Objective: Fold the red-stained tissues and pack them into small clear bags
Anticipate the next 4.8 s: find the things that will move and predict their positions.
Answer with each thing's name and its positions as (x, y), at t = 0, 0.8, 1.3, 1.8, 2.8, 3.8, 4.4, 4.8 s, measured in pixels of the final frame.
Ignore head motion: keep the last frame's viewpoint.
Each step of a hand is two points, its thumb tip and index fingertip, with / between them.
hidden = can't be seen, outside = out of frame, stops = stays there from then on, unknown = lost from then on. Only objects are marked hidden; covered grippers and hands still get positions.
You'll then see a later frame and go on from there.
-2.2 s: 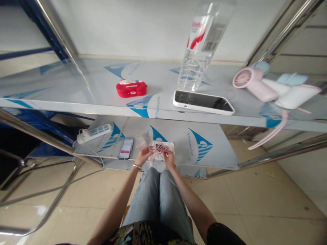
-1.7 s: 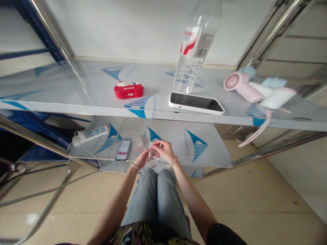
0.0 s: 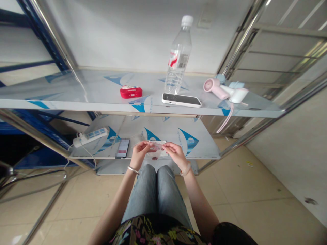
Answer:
small clear zip bag: (156, 151) (157, 152) (160, 152) (163, 153) (162, 156) (172, 165) (176, 151) (172, 137)
left hand: (152, 144)/(152, 145) (158, 148)/(158, 148) (160, 150)/(160, 150) (161, 150)/(161, 151) (163, 153)/(165, 155) (171, 157)/(170, 163) (168, 160)/(169, 154) (157, 162)/(160, 157)
right hand: (163, 147)/(162, 147) (162, 148)/(162, 148) (163, 150)/(162, 151) (166, 150)/(165, 151) (162, 155)/(162, 157) (171, 160)/(178, 165) (176, 146)/(181, 143) (171, 158)/(172, 153)

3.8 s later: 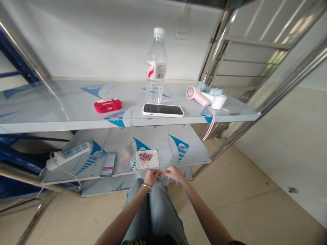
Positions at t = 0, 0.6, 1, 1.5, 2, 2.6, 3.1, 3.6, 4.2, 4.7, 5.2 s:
small clear zip bag: (163, 178) (167, 160) (163, 144) stops
small clear zip bag: hidden hidden hidden hidden (123, 154) (142, 171) (146, 173) (147, 175) (146, 174) (145, 169) (144, 168)
left hand: (161, 169)/(161, 176) (159, 171)/(160, 164) (148, 175)/(151, 169) (126, 162)/(130, 158) (124, 162)/(128, 159) (138, 169)/(140, 166) (145, 180)/(149, 171) (148, 175)/(148, 169) (146, 173)/(148, 173) (142, 168)/(144, 171) (141, 168)/(143, 169)
right hand: (162, 172)/(170, 176) (167, 155)/(171, 151) (163, 168)/(163, 162) (160, 154)/(161, 149) (158, 158)/(160, 152) (146, 171)/(144, 172) (148, 174)/(145, 175) (150, 171)/(149, 171) (148, 172)/(147, 173) (147, 169)/(147, 172) (144, 167)/(143, 167)

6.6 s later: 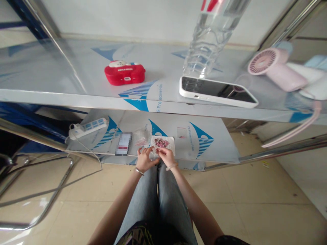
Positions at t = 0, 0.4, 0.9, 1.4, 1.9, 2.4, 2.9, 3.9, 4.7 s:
small clear zip bag: (154, 155) (149, 154) (153, 151) (152, 148) stops
left hand: (158, 158)/(155, 148) (155, 156)/(151, 146) (157, 154)/(154, 145) (157, 151)/(153, 142) (158, 152)/(155, 144) (158, 151)/(155, 143) (157, 153)/(155, 144) (156, 149)/(154, 144) (157, 150)/(155, 143)
right hand: (159, 151)/(156, 149) (160, 149)/(159, 149) (159, 145)/(158, 145) (163, 149)/(163, 148) (162, 143)/(162, 143) (163, 148)/(163, 146) (162, 147)/(160, 147) (163, 149)/(163, 146) (161, 140)/(160, 141)

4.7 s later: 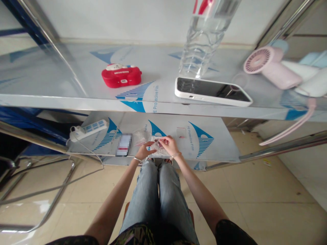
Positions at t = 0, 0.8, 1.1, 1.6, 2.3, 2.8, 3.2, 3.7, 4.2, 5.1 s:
small clear zip bag: (154, 148) (152, 149) (152, 150) (153, 148) (149, 148) (152, 148) (153, 149) (158, 154) (161, 154) (163, 155)
left hand: (156, 150)/(155, 144) (157, 147)/(155, 142) (155, 149)/(154, 143) (156, 150)/(154, 143) (152, 149)/(149, 142) (155, 149)/(152, 143) (155, 147)/(151, 144) (157, 149)/(155, 149) (156, 149)/(155, 148) (160, 150)/(158, 150)
right hand: (160, 141)/(160, 141) (162, 148)/(161, 148) (162, 147)/(161, 147) (159, 144)/(157, 145) (158, 147)/(157, 147) (157, 140)/(157, 141) (156, 151)/(157, 141) (161, 150)/(161, 148) (167, 148)/(165, 147) (167, 150)/(166, 150)

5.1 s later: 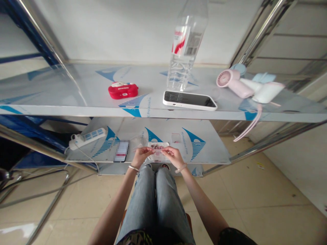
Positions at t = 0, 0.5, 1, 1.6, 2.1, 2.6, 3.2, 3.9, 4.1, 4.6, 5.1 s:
small clear zip bag: (157, 154) (157, 155) (156, 155) (160, 157) (171, 154) (175, 140) stops
small clear zip bag: hidden hidden hidden hidden hidden hidden hidden (141, 144) (143, 146) (150, 144) (156, 151)
left hand: (155, 152)/(154, 152) (159, 152)/(158, 154) (158, 151)/(157, 152) (161, 153)/(160, 154) (169, 151)/(168, 152) unknown
right hand: (162, 152)/(161, 152) (160, 153)/(159, 154) (159, 152)/(158, 153) (161, 154)/(166, 160) (172, 152)/(175, 157) (179, 138)/(177, 138) (175, 138)/(178, 134) (142, 156)/(142, 151) (146, 155)/(144, 152) (153, 154)/(152, 150) (157, 151)/(156, 151)

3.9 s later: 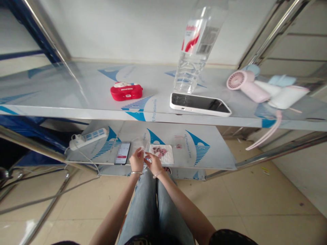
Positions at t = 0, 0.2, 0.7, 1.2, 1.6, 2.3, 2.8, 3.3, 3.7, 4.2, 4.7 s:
small clear zip bag: (143, 147) (145, 149) (153, 148) (159, 156) (157, 163) (158, 161) (160, 165) (158, 169) (155, 169) (151, 164) (150, 161)
left hand: (142, 151)/(141, 148) (145, 153)/(146, 151) (153, 161)/(154, 153) (158, 160)/(159, 159) (159, 162)/(159, 164) (154, 160)/(155, 163) (159, 166)/(161, 163) (161, 175)/(162, 161) (159, 174)/(160, 161) (155, 168)/(153, 158) (153, 164)/(150, 154)
right hand: (144, 159)/(144, 154) (148, 158)/(146, 155) (156, 159)/(155, 154) (160, 156)/(159, 156) (160, 158)/(159, 160) (161, 162)/(160, 161) (161, 166)/(159, 160) (163, 172)/(158, 166) (160, 168)/(156, 166) (162, 159)/(162, 158) (159, 157)/(160, 158)

